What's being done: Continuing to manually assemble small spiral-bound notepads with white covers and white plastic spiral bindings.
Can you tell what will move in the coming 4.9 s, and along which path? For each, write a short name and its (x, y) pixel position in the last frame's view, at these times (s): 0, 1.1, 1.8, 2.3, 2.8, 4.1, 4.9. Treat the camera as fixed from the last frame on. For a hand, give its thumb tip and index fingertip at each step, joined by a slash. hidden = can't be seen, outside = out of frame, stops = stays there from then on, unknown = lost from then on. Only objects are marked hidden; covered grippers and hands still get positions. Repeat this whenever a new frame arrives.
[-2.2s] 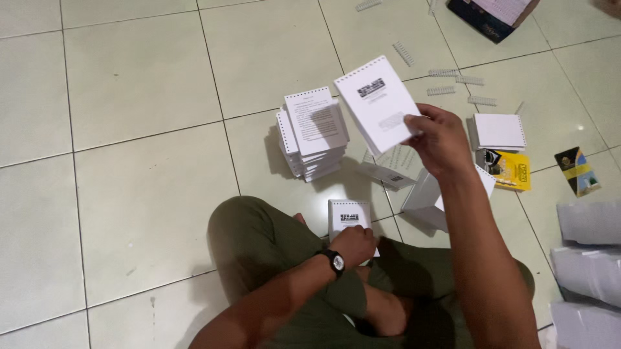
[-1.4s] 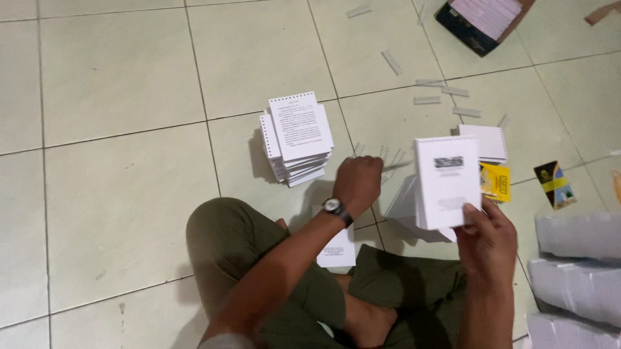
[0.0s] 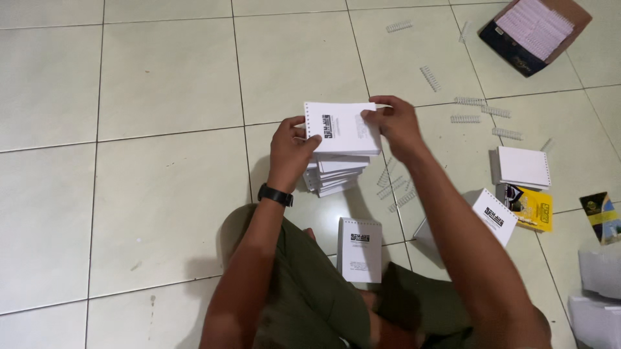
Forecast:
white punched notepad block: (361, 250) (364, 250) (367, 247) (376, 232) (382, 226) stops
left hand: (318, 137)/(303, 119) (347, 242)/(339, 234) (351, 248)/(339, 233) (373, 258)/(376, 244) (374, 246)/(373, 241) (383, 238)/(375, 233) (383, 240)/(377, 233)
right hand: (363, 115)/(371, 101) (382, 242)/(390, 237) (370, 256)/(378, 247) (386, 243)/(390, 239) (427, 234)/(392, 238) (405, 239)/(384, 242) (408, 238)/(388, 242)

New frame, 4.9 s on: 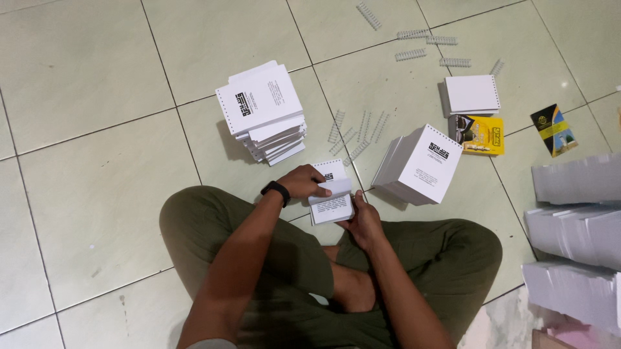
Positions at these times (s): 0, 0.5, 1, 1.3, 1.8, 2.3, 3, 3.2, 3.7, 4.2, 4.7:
left hand: (332, 197)/(328, 191) (332, 198)/(327, 192) (330, 196)/(326, 193) (329, 193)/(325, 191) (327, 194)/(323, 191) (329, 195)/(324, 194) (327, 195)/(323, 194) (327, 196)/(323, 194) (328, 196)/(324, 194) (331, 202)/(328, 199) (333, 211)/(328, 204)
right hand: (359, 190)/(342, 198) (359, 190)/(343, 198) (359, 190)/(342, 199) (359, 191)/(343, 198) (359, 190)/(344, 199) (358, 191)/(343, 198) (357, 193)/(343, 198) (348, 208)/(352, 197) (346, 209)/(351, 197) (352, 200)/(355, 193) (351, 203)/(355, 194)

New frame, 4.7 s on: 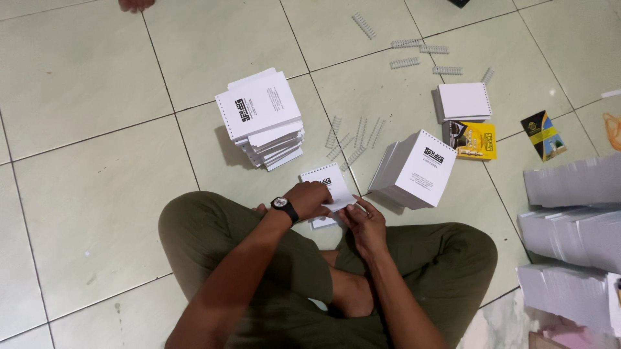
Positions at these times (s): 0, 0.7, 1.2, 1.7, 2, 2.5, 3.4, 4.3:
white punched notepad block: (327, 187) (327, 187) (328, 187) (328, 187) (329, 187) (328, 186) (323, 183) (290, 179)
white punched notepad block: hidden hidden hidden hidden hidden hidden (322, 216) (334, 188)
left hand: (331, 215)/(327, 208) (331, 211)/(328, 205) (330, 207)/(324, 204) (329, 207)/(324, 205) (330, 207)/(323, 208) (331, 209)/(326, 205) (330, 204)/(320, 201) (273, 197)/(274, 188)
right hand: (349, 207)/(353, 198) (348, 208)/(354, 197) (343, 211)/(352, 199) (347, 214)/(354, 203) (348, 215)/(351, 204) (351, 207)/(359, 198) (327, 208)/(340, 207) (353, 215)/(350, 190)

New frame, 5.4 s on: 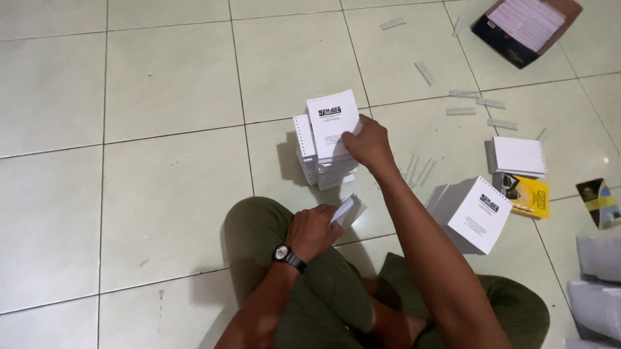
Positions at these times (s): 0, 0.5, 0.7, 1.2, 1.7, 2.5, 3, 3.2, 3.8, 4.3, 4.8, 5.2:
white punched notepad block: (345, 212) (371, 217) (385, 229) (374, 206) (386, 190) (331, 125) stops
white punched notepad block: (335, 124) (332, 97) stops
white punched notepad block: (480, 214) (480, 214) (480, 214) (480, 214) (480, 214) (480, 214) (480, 214) (480, 214) (484, 214) (492, 210) (493, 210) (472, 212)
left hand: (334, 222)/(335, 216) (353, 236)/(364, 227) (371, 259)/(372, 236) (361, 211)/(351, 194) (371, 203)/(369, 205) (317, 147)/(298, 134) (386, 183)/(385, 165) (444, 227)/(465, 208) (466, 222)/(459, 196) (475, 216)/(470, 203) (496, 216)/(482, 209) (450, 217)/(450, 189)
right hand: (343, 136)/(353, 119) (394, 214)/(380, 223) (389, 238)/(393, 222) (385, 219)/(387, 210) (411, 208)/(420, 196) (357, 114)/(363, 104) (428, 216)/(444, 199) (467, 247)/(492, 219) (488, 268)/(508, 242) (472, 250)/(507, 223) (498, 248)/(500, 224) (473, 248)/(515, 227)

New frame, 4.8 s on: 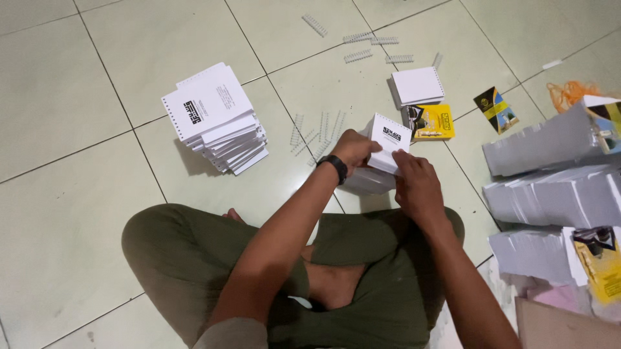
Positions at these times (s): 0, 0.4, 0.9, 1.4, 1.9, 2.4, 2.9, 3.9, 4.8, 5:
white punched notepad block: (389, 143) (364, 152) (295, 185) (289, 192) (288, 187) (289, 174) (293, 183) stops
left hand: (387, 149)/(378, 146) (337, 163)/(333, 136) (276, 201)/(272, 185) (284, 209)/(269, 202) (297, 210)/(297, 202) (291, 193)/(291, 188) (296, 188)/(288, 185) (292, 183)/(289, 183) stops
right hand: (400, 178)/(395, 155) (370, 186)/(403, 154) (305, 197)/(309, 186) (299, 208)/(302, 192) (300, 197)/(302, 194) (327, 172)/(304, 191) (329, 177)/(307, 189) stops

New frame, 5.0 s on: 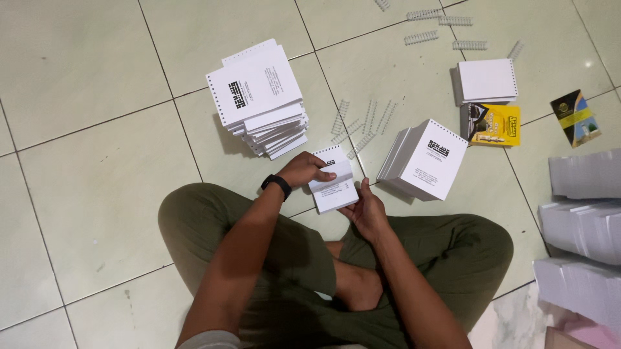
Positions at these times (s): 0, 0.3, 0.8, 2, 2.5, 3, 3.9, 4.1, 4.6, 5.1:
white punched notepad block: (332, 175) (332, 175) (332, 172) (267, 183) (268, 186) (324, 190) (338, 178) (334, 176) (255, 93) (246, 76)
white punched notepad block: hidden hidden (336, 197) (254, 78) (244, 82) (244, 65) stops
left hand: (336, 181)/(330, 182) (337, 180)/(332, 182) (336, 182)/(333, 181) (257, 186)/(256, 187) (261, 187)/(259, 191) (327, 215)/(328, 211) (325, 181)/(315, 168) (321, 181)/(313, 170) (223, 117)/(196, 101) (225, 108)/(203, 97)
right hand: (368, 178)/(345, 186) (368, 177)/(345, 186) (356, 182)/(345, 186) (276, 86)/(283, 81) (272, 89)/(303, 80) (345, 183)/(338, 186) (348, 187)/(350, 184) (348, 189)/(355, 177) (290, 73)/(321, 27) (274, 55)/(287, 29)

